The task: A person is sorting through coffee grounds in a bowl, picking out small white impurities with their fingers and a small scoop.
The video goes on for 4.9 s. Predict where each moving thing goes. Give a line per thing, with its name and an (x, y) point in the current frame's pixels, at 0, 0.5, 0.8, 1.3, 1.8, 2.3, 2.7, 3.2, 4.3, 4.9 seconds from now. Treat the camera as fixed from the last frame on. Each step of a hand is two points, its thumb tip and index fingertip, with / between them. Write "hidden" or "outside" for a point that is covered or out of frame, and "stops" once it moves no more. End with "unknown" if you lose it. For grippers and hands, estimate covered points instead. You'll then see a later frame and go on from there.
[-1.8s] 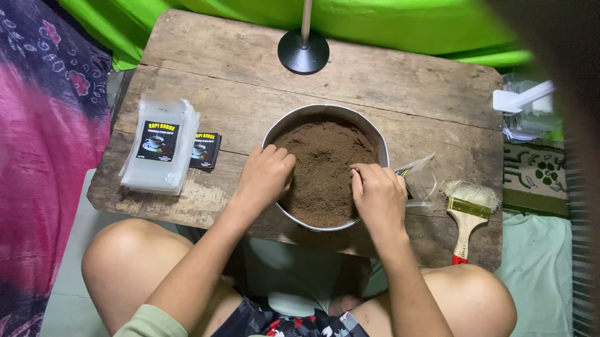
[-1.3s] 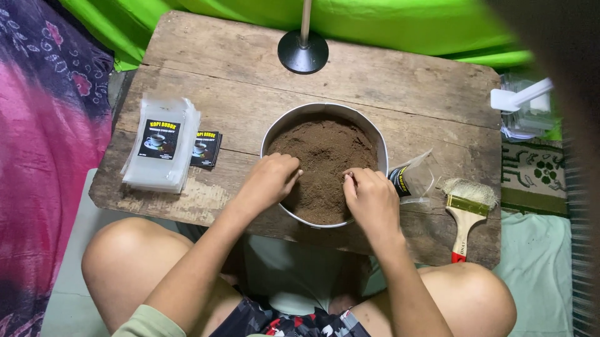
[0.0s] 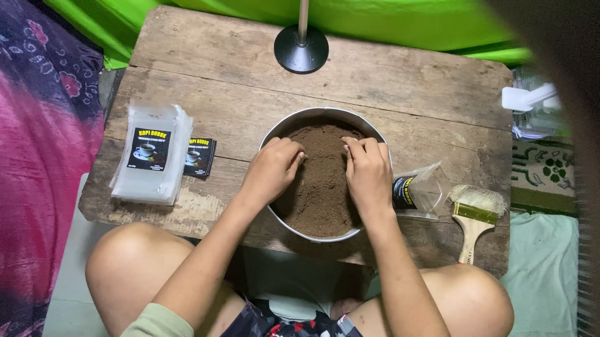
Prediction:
small metal spoon: hidden hidden hidden hidden hidden hidden hidden hidden (309, 196) (294, 161)
left hand: (299, 155)/(302, 154) (300, 145)/(300, 143) (297, 168)/(296, 172) (306, 195)/(298, 196) (309, 205)/(303, 208) (314, 187)/(315, 185) (298, 160)/(301, 158) (298, 162)/(298, 161) (301, 195)/(306, 192) (289, 159)/(293, 155)
right hand: (349, 146)/(345, 141) (353, 153)/(353, 151) (351, 171)/(352, 170) (339, 192)/(339, 190) (336, 205)/(334, 201) (335, 187)/(330, 183) (354, 160)/(352, 155) (353, 171)/(354, 169) (332, 182)/(323, 177) (334, 167)/(327, 160)

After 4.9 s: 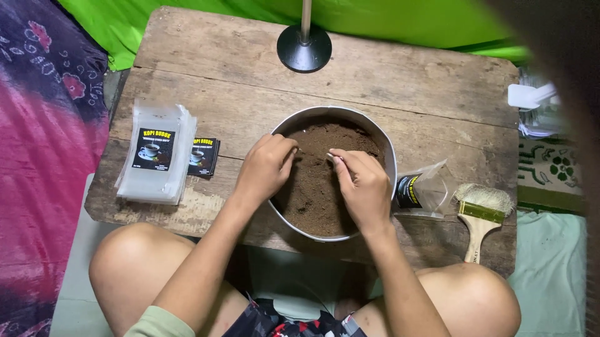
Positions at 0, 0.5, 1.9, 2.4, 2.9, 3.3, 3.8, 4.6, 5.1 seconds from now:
small metal spoon: (297, 154) (318, 158) hidden (304, 209) (301, 212) (308, 175) hidden hidden hidden
small metal spoon: (331, 156) hidden hidden hidden (337, 213) (349, 160) hidden hidden hidden
left hand: (292, 152)/(297, 148) (311, 159)/(318, 155) (294, 187)/(293, 188) (300, 198)/(299, 199) (301, 202)/(299, 204) (305, 167)/(307, 166) (299, 139)/(304, 134) (297, 164)/(295, 165) (308, 195)/(301, 194)
right hand: (337, 159)/(330, 152) (357, 155)/(354, 150) (354, 183)/(354, 184) (350, 189)/(354, 192) (345, 198)/(343, 199) (358, 151)/(353, 150) (360, 149)/(361, 148) (363, 170)/(362, 168) (360, 176)/(357, 176)

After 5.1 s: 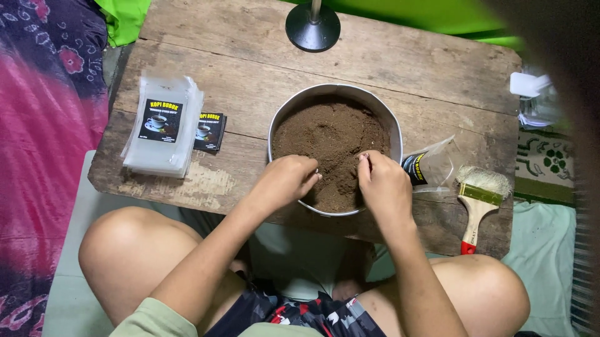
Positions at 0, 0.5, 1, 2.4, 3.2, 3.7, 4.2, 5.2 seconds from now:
small metal spoon: hidden (348, 174) (340, 172) (344, 137) hidden hidden (335, 169) (340, 155)
left hand: (314, 177)/(306, 177) (329, 177)/(327, 178) (325, 160)/(324, 162) (298, 130)/(300, 127) (300, 170)/(298, 170) (321, 174)/(315, 177) (324, 172)/(318, 174) (313, 143)/(320, 146)
right hand: (365, 160)/(363, 160) (352, 164)/(352, 163) (348, 157)/(348, 158) (349, 138)/(346, 134) (361, 160)/(363, 160) (349, 163)/(348, 161) (347, 157)/(344, 157) (346, 158)/(341, 153)

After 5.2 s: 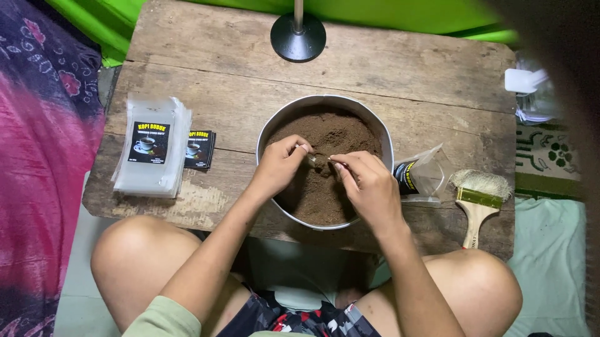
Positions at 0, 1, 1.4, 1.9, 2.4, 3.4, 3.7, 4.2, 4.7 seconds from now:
small metal spoon: (312, 160) (307, 161) (309, 163) (310, 165) (307, 160) (311, 165) (311, 164) (317, 147) (366, 143)
small metal spoon: (332, 162) (327, 166) (328, 170) (333, 165) (337, 173) (336, 161) (343, 162) (349, 169) (349, 169)
left hand: (305, 150)/(313, 153) (301, 153)/(309, 156) (301, 152)/(308, 156) (302, 155)/(309, 157) (298, 150)/(306, 151) (301, 154)/(309, 156) (300, 152)/(308, 155) (305, 136)/(315, 138) (353, 129)/(362, 132)
right hand: (339, 165)/(333, 160) (338, 170)/(328, 164) (340, 172)/(330, 167) (346, 168)/(336, 162) (346, 171)/(338, 164) (351, 161)/(341, 156) (352, 165)/(343, 159) (361, 187)/(363, 167) (391, 172)/(423, 133)

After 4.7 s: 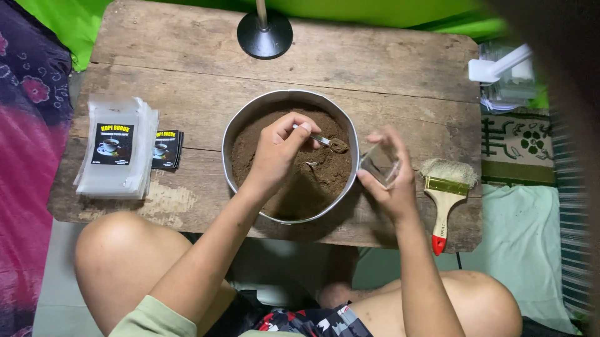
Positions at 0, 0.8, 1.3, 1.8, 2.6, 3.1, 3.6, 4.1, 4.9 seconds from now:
small metal spoon: (323, 140) (303, 145) (282, 156) (282, 160) hidden hidden hidden hidden hidden
small metal spoon: (312, 168) (312, 168) (312, 168) (312, 168) (312, 168) (312, 147) hidden hidden hidden
left hand: (308, 127)/(319, 130) (285, 141)/(297, 139) (266, 152)/(276, 151) (272, 159)/(278, 157) (290, 175)/(289, 172) (268, 147)/(273, 140) (257, 134)/(257, 136) (262, 164)/(257, 165) (261, 177)/(262, 178)
right hand: (354, 169)/(384, 128) (358, 176)/(411, 133) (358, 176)/(416, 134) (364, 168)/(420, 129) (312, 182)/(315, 151) (313, 148)/(307, 141) (331, 145)/(329, 141) (325, 160)/(326, 153) (321, 168)/(322, 164)

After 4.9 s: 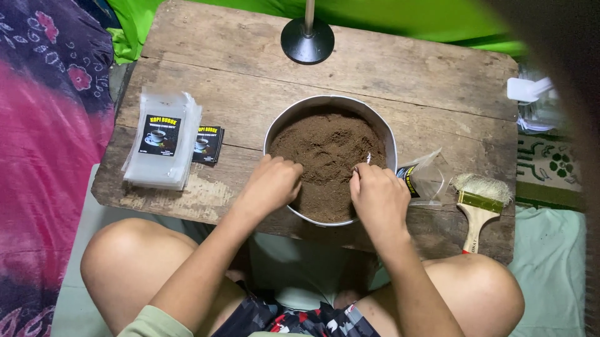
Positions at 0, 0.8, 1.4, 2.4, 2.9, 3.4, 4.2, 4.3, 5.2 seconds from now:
left hand: (296, 179)/(296, 180) (313, 195)/(307, 196) (316, 192)/(310, 193) (313, 171)/(309, 173) (313, 167)/(311, 169) (312, 170)/(312, 170) (302, 177)/(296, 179) (313, 187)/(308, 187) (295, 146)/(294, 146)
right hand: (358, 175)/(359, 171) (349, 187)/(349, 188) (346, 186)/(347, 187) (351, 179)/(348, 181) (349, 171)/(347, 171) (345, 171)/(344, 169) (357, 166)/(358, 164) (358, 163)/(360, 160) (364, 155)/(365, 153)

